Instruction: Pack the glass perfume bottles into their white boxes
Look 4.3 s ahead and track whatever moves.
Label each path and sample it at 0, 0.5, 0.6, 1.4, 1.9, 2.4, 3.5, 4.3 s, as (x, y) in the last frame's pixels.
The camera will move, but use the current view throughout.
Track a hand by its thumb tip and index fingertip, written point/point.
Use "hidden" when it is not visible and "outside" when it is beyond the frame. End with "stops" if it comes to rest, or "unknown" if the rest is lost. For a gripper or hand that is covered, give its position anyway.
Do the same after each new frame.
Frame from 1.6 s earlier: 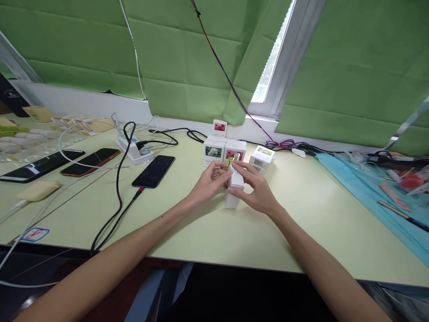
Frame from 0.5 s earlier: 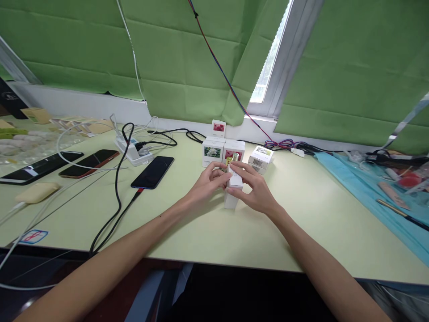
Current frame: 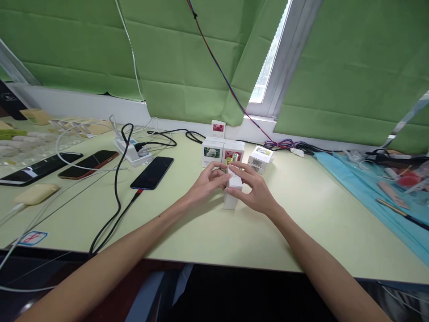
white perfume box with green picture: (233, 191) (232, 191) (232, 191) (232, 188) (227, 183) (224, 182) (202, 164) (210, 158)
left hand: (231, 174)/(228, 168) (231, 174)/(227, 168) (231, 174)/(227, 169) (232, 176)/(229, 167) (233, 186)/(230, 168) (227, 181)/(230, 166) (200, 163)/(203, 151) (206, 169)/(208, 148)

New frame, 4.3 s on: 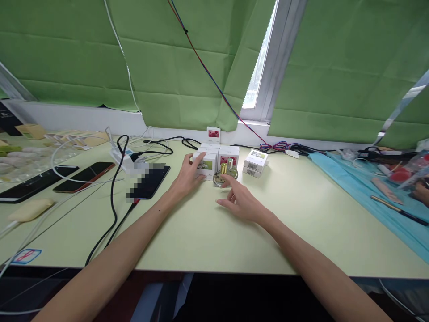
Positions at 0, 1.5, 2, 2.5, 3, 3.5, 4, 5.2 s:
left hand: (203, 175)/(204, 154) (206, 176)/(204, 152) (209, 172)/(210, 166) (218, 182)/(221, 183) (219, 186)/(223, 185) (221, 187)/(224, 187) (221, 188)/(225, 188) (222, 190)/(227, 190)
right hand: (218, 200)/(220, 178) (218, 200)/(218, 181) (221, 195)/(219, 181) (244, 173)/(242, 172) (252, 173)/(255, 158) (251, 171)/(253, 165) (251, 169)/(256, 169) (245, 172)/(257, 160)

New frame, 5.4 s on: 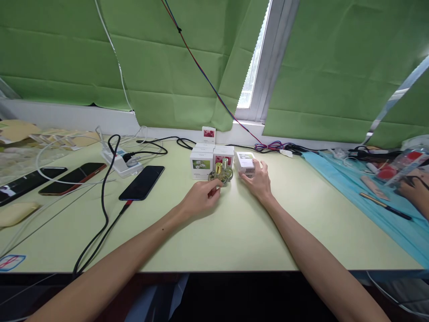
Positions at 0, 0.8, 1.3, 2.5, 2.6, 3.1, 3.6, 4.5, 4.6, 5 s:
white perfume box with green picture: (245, 161) (246, 161) (252, 153) (221, 167) (224, 169) (233, 174) (241, 172) (242, 174) stops
glass perfume bottle with gold top: (217, 175) (217, 176) (217, 176) (217, 176) (217, 176) (217, 176) (215, 176) (206, 178) stops
left hand: (217, 191)/(222, 191) (218, 193)/(222, 193) (217, 185)/(219, 186) (222, 180)/(217, 172) (224, 184)/(219, 174) (221, 182)/(222, 177) (217, 180)/(219, 161) (205, 178)/(211, 164) (203, 178)/(209, 165) (198, 178)/(206, 164)
right hand: (241, 173)/(252, 160) (242, 171)/(254, 159) (247, 164)/(262, 152) (220, 192)/(233, 158) (221, 191)/(234, 157) (224, 186)/(244, 152) (232, 177)/(253, 150) (232, 176)/(251, 152) stops

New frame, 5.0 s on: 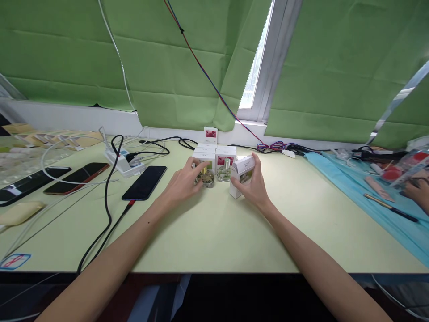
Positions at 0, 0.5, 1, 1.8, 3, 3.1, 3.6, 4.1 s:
white perfume box with green picture: (243, 175) (235, 180) (232, 182) (231, 182) (233, 183) (233, 183) (233, 188) (233, 190)
left hand: (200, 178)/(208, 164) (219, 182)/(224, 173) (225, 191)/(232, 179) (228, 192)/(232, 179) (230, 198)/(231, 188) (230, 199)/(232, 188) (233, 201)/(240, 184) (234, 203)/(240, 184)
right hand: (233, 178)/(250, 152) (227, 184)/(242, 154) (224, 189)/(237, 156) (231, 180)/(238, 156) (247, 165)/(248, 162) (247, 166)/(248, 162) (246, 168)/(251, 165) (247, 166)/(250, 161)

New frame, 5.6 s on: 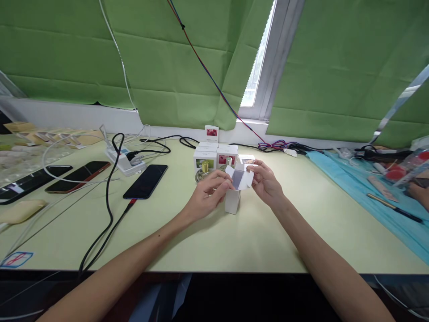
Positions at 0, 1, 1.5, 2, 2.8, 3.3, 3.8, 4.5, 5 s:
white perfume box with green picture: (235, 190) (235, 190) (235, 190) (236, 188) (241, 185) (242, 185) (241, 185) (237, 187) (237, 187)
left hand: (229, 183)/(234, 193) (236, 195)/(239, 194) (237, 196)/(239, 194) (237, 197)/(239, 192) (240, 201)/(245, 194) (240, 203)/(245, 186) (237, 194)/(244, 180) (238, 191)/(233, 176) (240, 193)/(232, 177)
right hand: (248, 167)/(255, 163) (249, 166)/(255, 163) (249, 163)/(254, 163) (251, 160)/(247, 159) (230, 188)/(232, 158) (235, 178)/(234, 160) (240, 173)/(236, 157) (237, 175)/(237, 166) (238, 175)/(239, 169)

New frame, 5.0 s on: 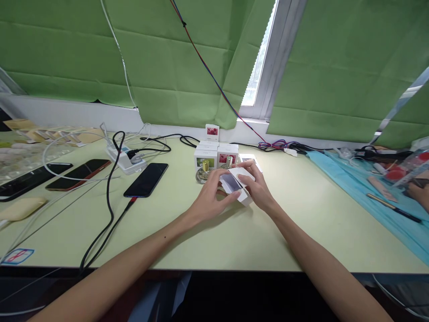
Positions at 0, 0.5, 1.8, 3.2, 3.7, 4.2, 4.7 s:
left hand: (240, 192)/(233, 176) (240, 192)/(232, 174) (241, 195)/(235, 176) (242, 196)/(234, 176) (224, 173)/(220, 164) (222, 165)/(227, 160) (218, 172)/(234, 163)
right hand: (238, 174)/(239, 168) (241, 175)/(240, 168) (241, 172)/(244, 169) (242, 172)/(246, 169) (244, 171)/(249, 169) (244, 171)/(248, 169) (244, 172)/(245, 172)

